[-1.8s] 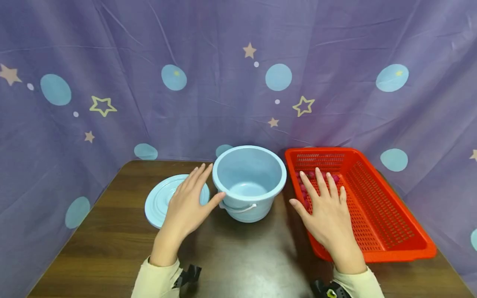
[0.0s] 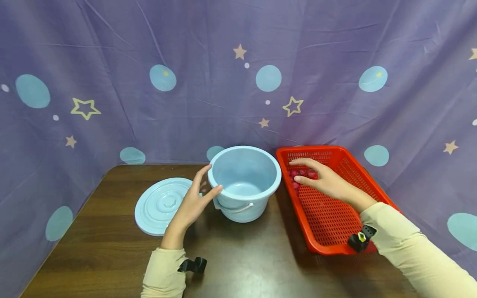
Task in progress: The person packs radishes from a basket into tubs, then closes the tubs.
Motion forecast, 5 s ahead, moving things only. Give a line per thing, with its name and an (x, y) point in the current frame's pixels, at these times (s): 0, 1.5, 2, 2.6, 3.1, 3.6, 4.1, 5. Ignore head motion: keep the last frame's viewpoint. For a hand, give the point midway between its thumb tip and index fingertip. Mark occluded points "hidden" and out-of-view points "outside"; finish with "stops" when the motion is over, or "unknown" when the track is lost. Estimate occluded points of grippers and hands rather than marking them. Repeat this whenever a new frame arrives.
red radish: hidden hidden (303, 185) (298, 169) (276, 168) (265, 174) (259, 181) (247, 194)
right hand: (287, 171) (294, 202) (298, 186) (294, 170) (273, 168) (261, 175) (271, 166) (293, 189)

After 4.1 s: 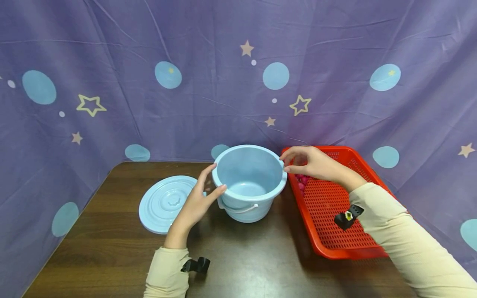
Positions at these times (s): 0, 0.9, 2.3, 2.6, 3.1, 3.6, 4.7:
red radish: (265, 181) (253, 194) stops
red radish: (301, 186) (301, 186) (306, 179) (305, 171) (295, 168) (276, 168) hidden
right hand: (277, 166) (299, 190) (301, 180) (300, 172) (289, 168) (271, 168) (270, 164)

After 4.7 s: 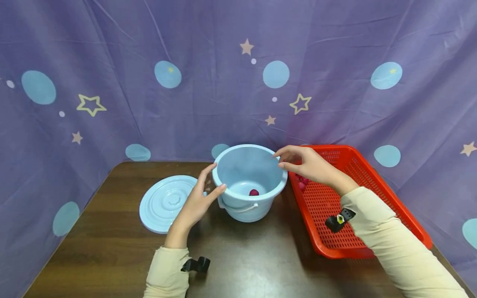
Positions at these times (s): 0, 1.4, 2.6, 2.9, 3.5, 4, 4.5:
red radish: hidden (302, 185) (303, 183) (305, 176) (306, 165) (295, 159) (277, 160)
right hand: (271, 162) (296, 185) (296, 185) (299, 178) (299, 167) (289, 161) (271, 162)

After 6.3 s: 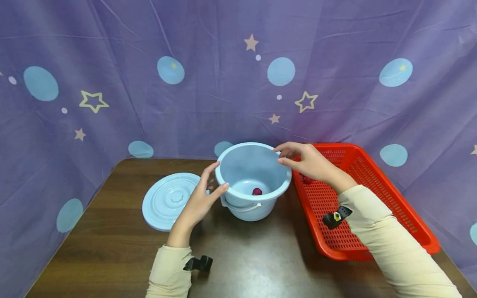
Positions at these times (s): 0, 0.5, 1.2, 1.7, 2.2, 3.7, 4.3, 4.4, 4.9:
red radish: (249, 180) (238, 189) stops
red radish: (306, 180) (306, 180) (306, 180) (306, 178) (309, 179) (286, 153) (264, 170) (262, 172) (247, 182)
right hand: (270, 158) (294, 158) (306, 172) (301, 179) (304, 179) (280, 154) (257, 170) (255, 173) (255, 174)

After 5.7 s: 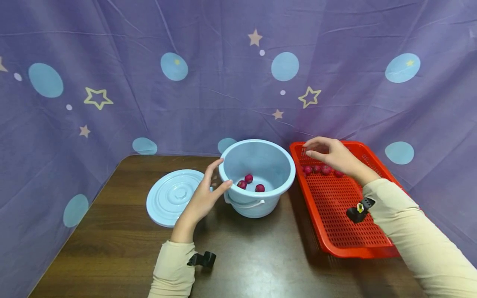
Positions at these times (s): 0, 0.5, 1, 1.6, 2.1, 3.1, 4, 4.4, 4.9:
red radish: (338, 173) (338, 173) (338, 173) (338, 173) (339, 168) (335, 158) (306, 156) (289, 161) (277, 172)
right hand: (300, 151) (321, 153) (330, 158) (328, 168) (328, 168) (323, 157) (297, 156) (280, 162) (266, 176)

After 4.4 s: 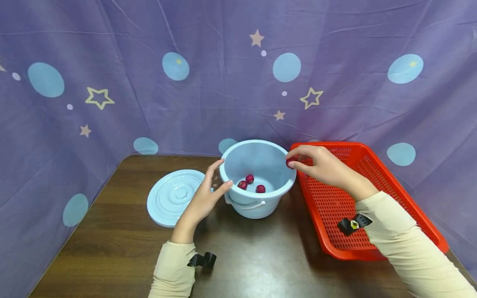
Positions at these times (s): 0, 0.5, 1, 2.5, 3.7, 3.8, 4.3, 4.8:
red radish: (291, 163) (278, 174) hidden (267, 182) stops
dull red radish: (327, 170) (327, 170) (327, 170) (327, 170) (326, 170) (326, 170) (329, 165) (327, 152)
right hand: (282, 164) (267, 178) (266, 176) (318, 155) (319, 170) (319, 171) (320, 164) (318, 152)

